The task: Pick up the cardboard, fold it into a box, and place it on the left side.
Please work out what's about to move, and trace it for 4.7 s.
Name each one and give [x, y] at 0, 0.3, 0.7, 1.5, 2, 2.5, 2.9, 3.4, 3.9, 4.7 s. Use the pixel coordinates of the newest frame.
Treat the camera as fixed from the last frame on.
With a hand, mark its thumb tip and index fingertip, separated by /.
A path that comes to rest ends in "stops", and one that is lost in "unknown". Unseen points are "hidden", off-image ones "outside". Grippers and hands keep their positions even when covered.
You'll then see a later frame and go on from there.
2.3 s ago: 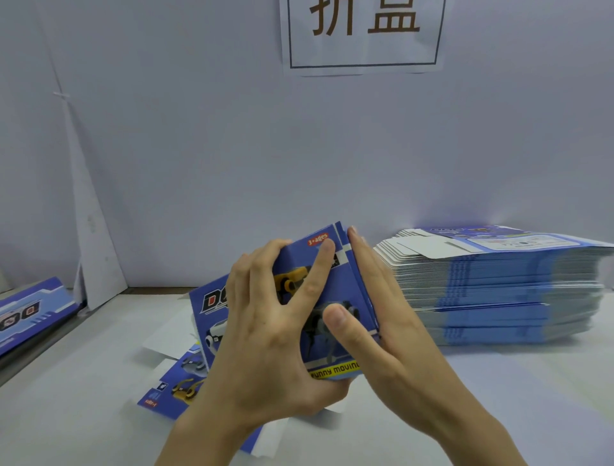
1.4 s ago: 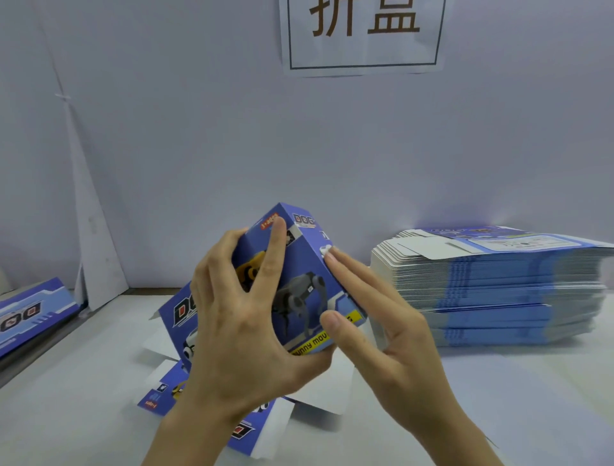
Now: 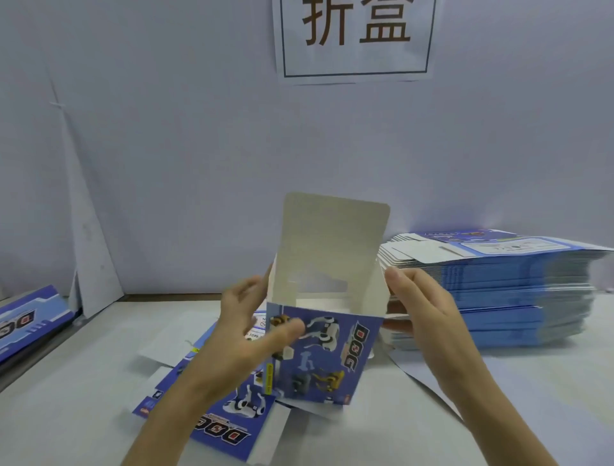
blue DOG toy box: [321, 331] [322, 340] [323, 343] [314, 341] [315, 338] [315, 340] [317, 351] [328, 364] [327, 363] [343, 362]
left hand: [301, 313]/[282, 266] [273, 288]/[270, 311] [277, 283]/[264, 321] [258, 286]/[255, 323] [254, 294]/[240, 277] [266, 290]/[272, 256] [255, 312]/[276, 271] [280, 309]/[298, 276] [279, 305]/[298, 277] [286, 313]/[316, 281]
right hand: [384, 272]/[370, 287] [377, 280]/[368, 304] [381, 292]/[370, 288] [360, 292]/[350, 275] [363, 291]/[344, 276] [359, 288]/[345, 292] [371, 268]/[382, 252] [370, 309]/[360, 316] [365, 315]/[350, 316] [439, 254]/[409, 263]

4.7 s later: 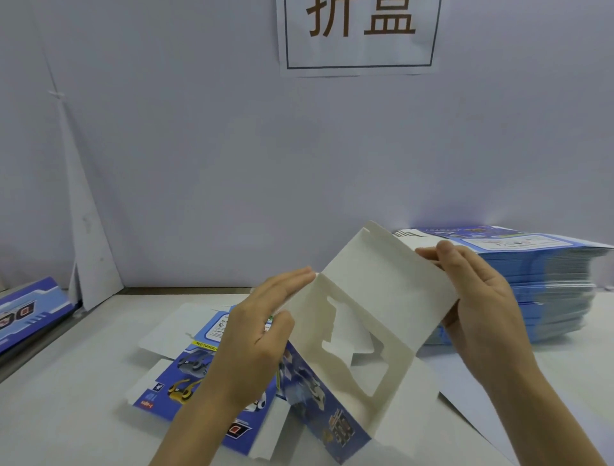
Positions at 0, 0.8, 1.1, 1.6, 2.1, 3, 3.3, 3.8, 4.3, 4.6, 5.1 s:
blue DOG toy box: [345, 356] [347, 361] [334, 356] [317, 318] [340, 281] [310, 281] [309, 280] [313, 285] [311, 282] [302, 270] outside
left hand: [288, 306]/[319, 274] [284, 308]/[317, 273] [270, 293]/[295, 269] [240, 283]/[238, 260] [326, 326]/[313, 294] [276, 289]/[291, 291] [274, 289]/[289, 291] [276, 293]/[288, 278] [284, 290]/[291, 282] [253, 316]/[263, 273] [39, 189]/[50, 189]
right hand: [443, 248]/[413, 257] [395, 274]/[385, 268] [423, 270]/[385, 261] [340, 358]/[355, 260] [373, 299]/[366, 261] [345, 311]/[361, 255] [348, 307]/[360, 254] [345, 297]/[351, 254] [339, 318]/[353, 253] [334, 312]/[339, 264] [338, 312]/[334, 268]

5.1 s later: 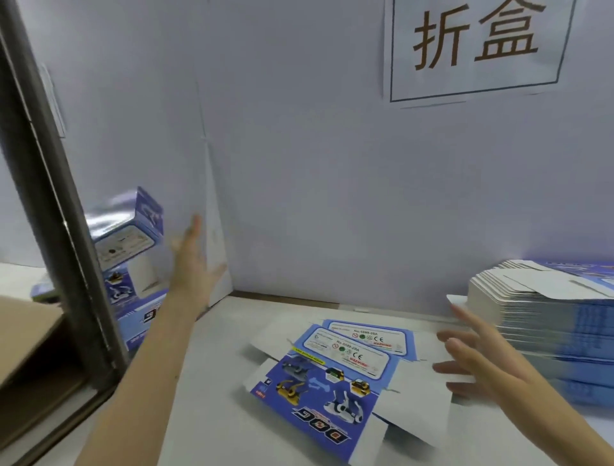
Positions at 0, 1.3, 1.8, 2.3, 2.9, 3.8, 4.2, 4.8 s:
blue DOG toy box: [125, 229] [214, 275] stops
blue DOG toy box: [328, 386] [337, 231] [432, 246] [380, 222] [396, 281] [431, 311] [435, 315] [428, 322]
flat blue DOG box blank: [372, 338] [372, 338] [372, 338] [388, 346] [378, 347] [360, 347] stops
left hand: [209, 215]/[211, 214] [269, 229]/[258, 210] [363, 275]/[366, 255] [305, 254]/[302, 237] [317, 267]/[312, 250] [455, 331]/[430, 291] [382, 310]/[386, 301] [393, 324]/[389, 313]
right hand: [452, 345]/[442, 298] [484, 317]/[495, 275] [479, 322]/[492, 277] [409, 388]/[398, 353] [492, 313]/[466, 301] [442, 325]/[439, 291] [499, 330]/[479, 312] [473, 336]/[463, 319]

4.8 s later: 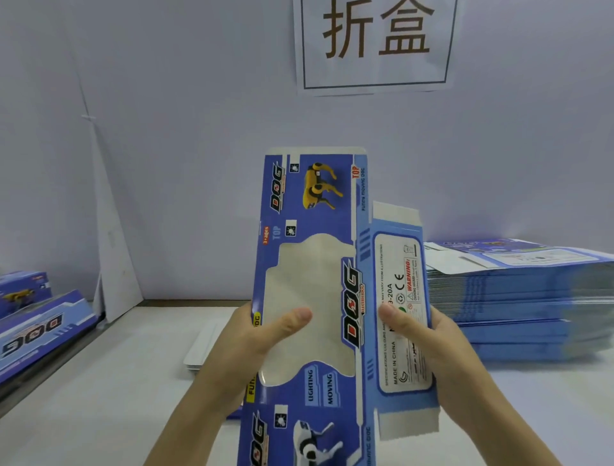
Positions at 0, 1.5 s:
blue DOG toy box: [336, 312] [331, 295]
left hand: [304, 318]/[304, 306] [254, 313]/[274, 270]
right hand: [380, 320]/[374, 303] [403, 291]/[374, 293]

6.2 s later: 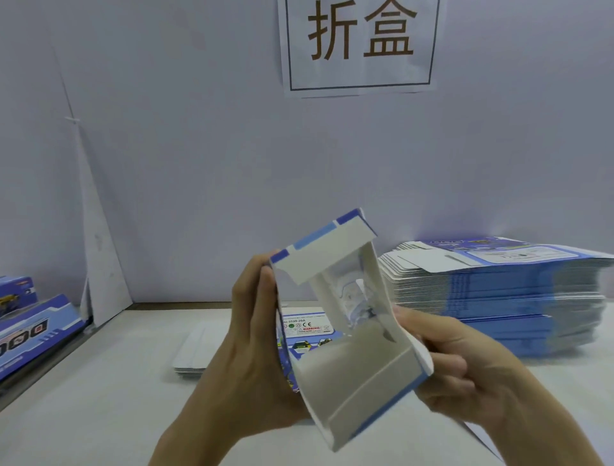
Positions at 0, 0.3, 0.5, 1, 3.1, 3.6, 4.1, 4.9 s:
blue DOG toy box: hidden [334, 301] [334, 306] [314, 300] hidden hidden hidden [311, 272]

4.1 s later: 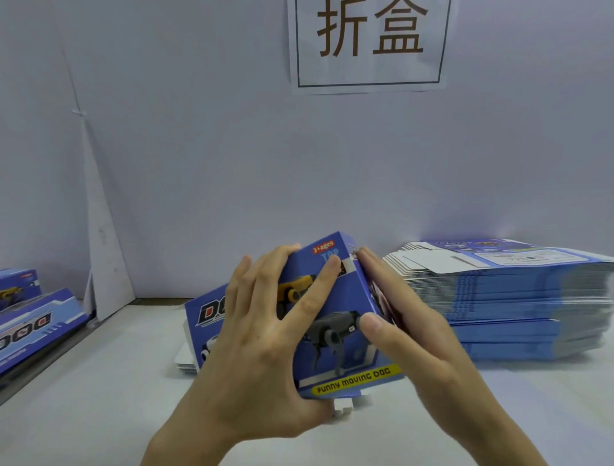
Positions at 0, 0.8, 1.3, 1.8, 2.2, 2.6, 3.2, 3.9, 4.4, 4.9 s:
blue DOG toy box: hidden [317, 270] [325, 359] [318, 365] [306, 368] [311, 358] [319, 359] [325, 338] [338, 322] [342, 332]

